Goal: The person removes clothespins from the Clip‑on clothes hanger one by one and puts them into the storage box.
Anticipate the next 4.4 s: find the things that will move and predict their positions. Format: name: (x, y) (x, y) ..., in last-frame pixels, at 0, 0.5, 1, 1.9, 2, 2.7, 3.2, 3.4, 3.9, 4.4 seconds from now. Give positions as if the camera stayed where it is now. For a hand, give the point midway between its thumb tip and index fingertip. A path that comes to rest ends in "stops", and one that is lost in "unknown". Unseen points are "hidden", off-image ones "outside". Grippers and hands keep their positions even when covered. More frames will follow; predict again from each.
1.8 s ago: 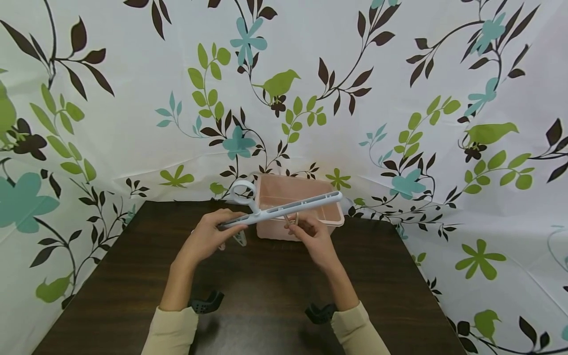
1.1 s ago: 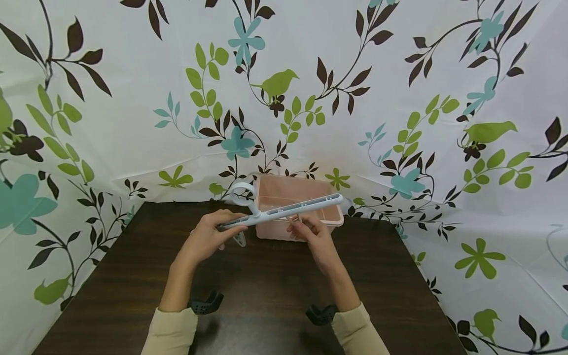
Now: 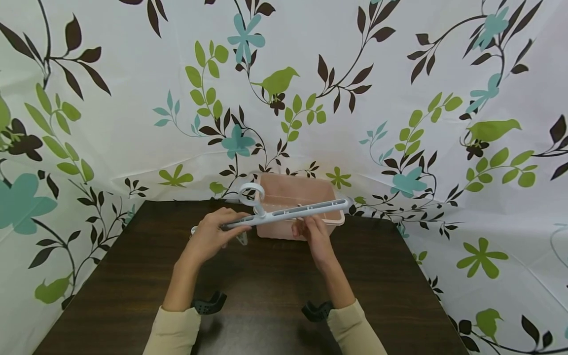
pink clothespin: (300, 225) (301, 222) (298, 216) (301, 218) (302, 219) (305, 198) (303, 196) (303, 199) (303, 204) (303, 205)
right hand: (297, 215) (297, 215) (294, 222) (301, 215) (301, 214) (305, 202) (300, 201) (300, 203) stops

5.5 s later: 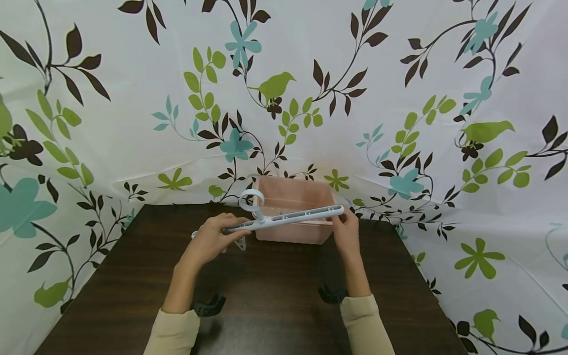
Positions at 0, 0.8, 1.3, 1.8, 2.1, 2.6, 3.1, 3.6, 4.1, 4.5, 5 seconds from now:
light blue clip hanger: (264, 222) (267, 228) (269, 232) (269, 234) (271, 234) (279, 232) (290, 227) (294, 223) stops
pink clothespin: (224, 249) hidden hidden hidden hidden hidden (241, 233) (245, 228) (245, 223) (246, 225) (244, 228)
pale grey clothespin: (241, 243) (246, 246) (247, 249) (246, 249) (248, 248) (253, 245) (263, 238) (267, 233) (268, 228) (268, 231) (266, 233)
left hand: (245, 231) (249, 235) (251, 238) (250, 240) (252, 239) (253, 233) (225, 210) (215, 202) (227, 215) stops
right hand: (328, 210) (340, 210) (314, 228) (304, 239) (304, 241) (313, 240) (324, 236) (329, 236) (332, 233) (333, 234) (331, 238)

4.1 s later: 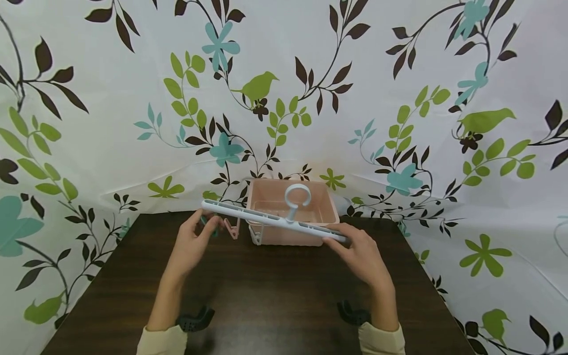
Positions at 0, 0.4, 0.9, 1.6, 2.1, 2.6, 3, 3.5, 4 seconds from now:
teal clothespin: (209, 227) (207, 228) (197, 222) (189, 222) (192, 220) (196, 219) stops
pink clothespin: (233, 229) (233, 231) (231, 234) (229, 235) (230, 236) (231, 235) (232, 236) (228, 236) (242, 223)
left hand: (213, 222) (210, 219) (207, 220) (201, 219) (200, 218) (200, 218) (201, 218) (196, 215) (200, 214)

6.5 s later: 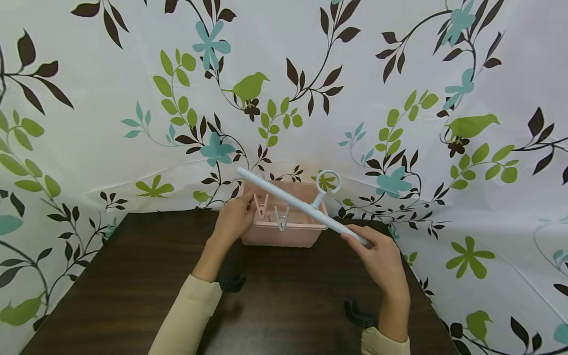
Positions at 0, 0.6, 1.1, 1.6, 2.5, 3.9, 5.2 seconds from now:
light blue clip hanger: (311, 211) (313, 210) (309, 212) (304, 214) (303, 217) (298, 222) (299, 223)
pink clothespin: (262, 206) (264, 207) (260, 209) (255, 211) (247, 210) (240, 209) (242, 208)
pale grey clothespin: (281, 218) (284, 217) (281, 219) (275, 223) (273, 227) (269, 231) (271, 231)
left hand: (253, 201) (253, 202) (256, 206) (260, 207) (253, 208) (248, 209) (245, 213)
right hand: (344, 233) (347, 235) (343, 235) (339, 237) (336, 239) (331, 244) (331, 245)

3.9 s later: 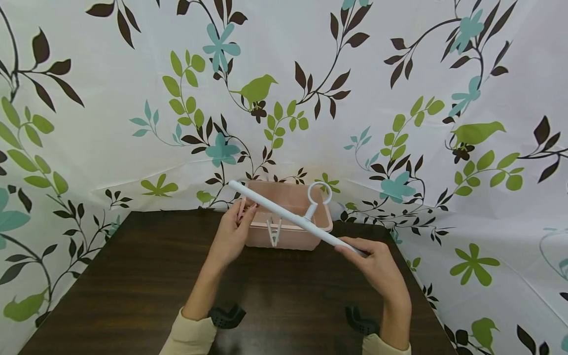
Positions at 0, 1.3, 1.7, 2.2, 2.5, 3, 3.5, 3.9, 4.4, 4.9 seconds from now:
light blue clip hanger: (304, 224) (304, 225) (305, 224) (305, 225) (306, 225) (308, 223) (314, 219) stops
pink clothespin: (246, 210) (247, 209) (249, 210) (251, 209) (252, 209) (255, 207) (256, 206) (262, 195) (268, 199) (274, 202)
pale grey clothespin: (274, 233) (276, 233) (276, 232) (277, 233) (277, 233) (280, 232) (285, 225) stops
left hand: (254, 210) (250, 214) (251, 213) (253, 212) (253, 213) (255, 212) (256, 208) (258, 201) (271, 199) (274, 205)
right hand: (336, 247) (336, 248) (337, 248) (337, 248) (338, 248) (340, 248) (346, 244) stops

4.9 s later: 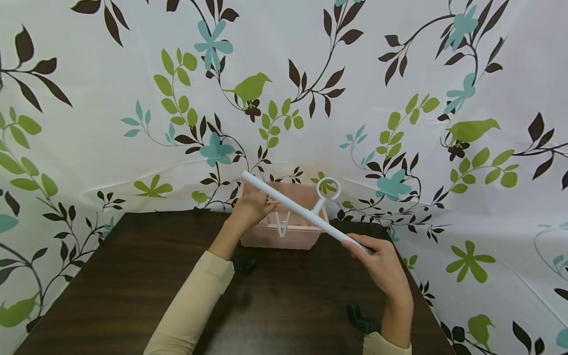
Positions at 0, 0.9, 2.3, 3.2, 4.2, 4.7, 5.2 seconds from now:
pale grey clothespin: (282, 225) (282, 224) (278, 219) (274, 219) (271, 217) stops
left hand: (269, 205) (265, 204) (274, 215) (276, 220) (274, 220) stops

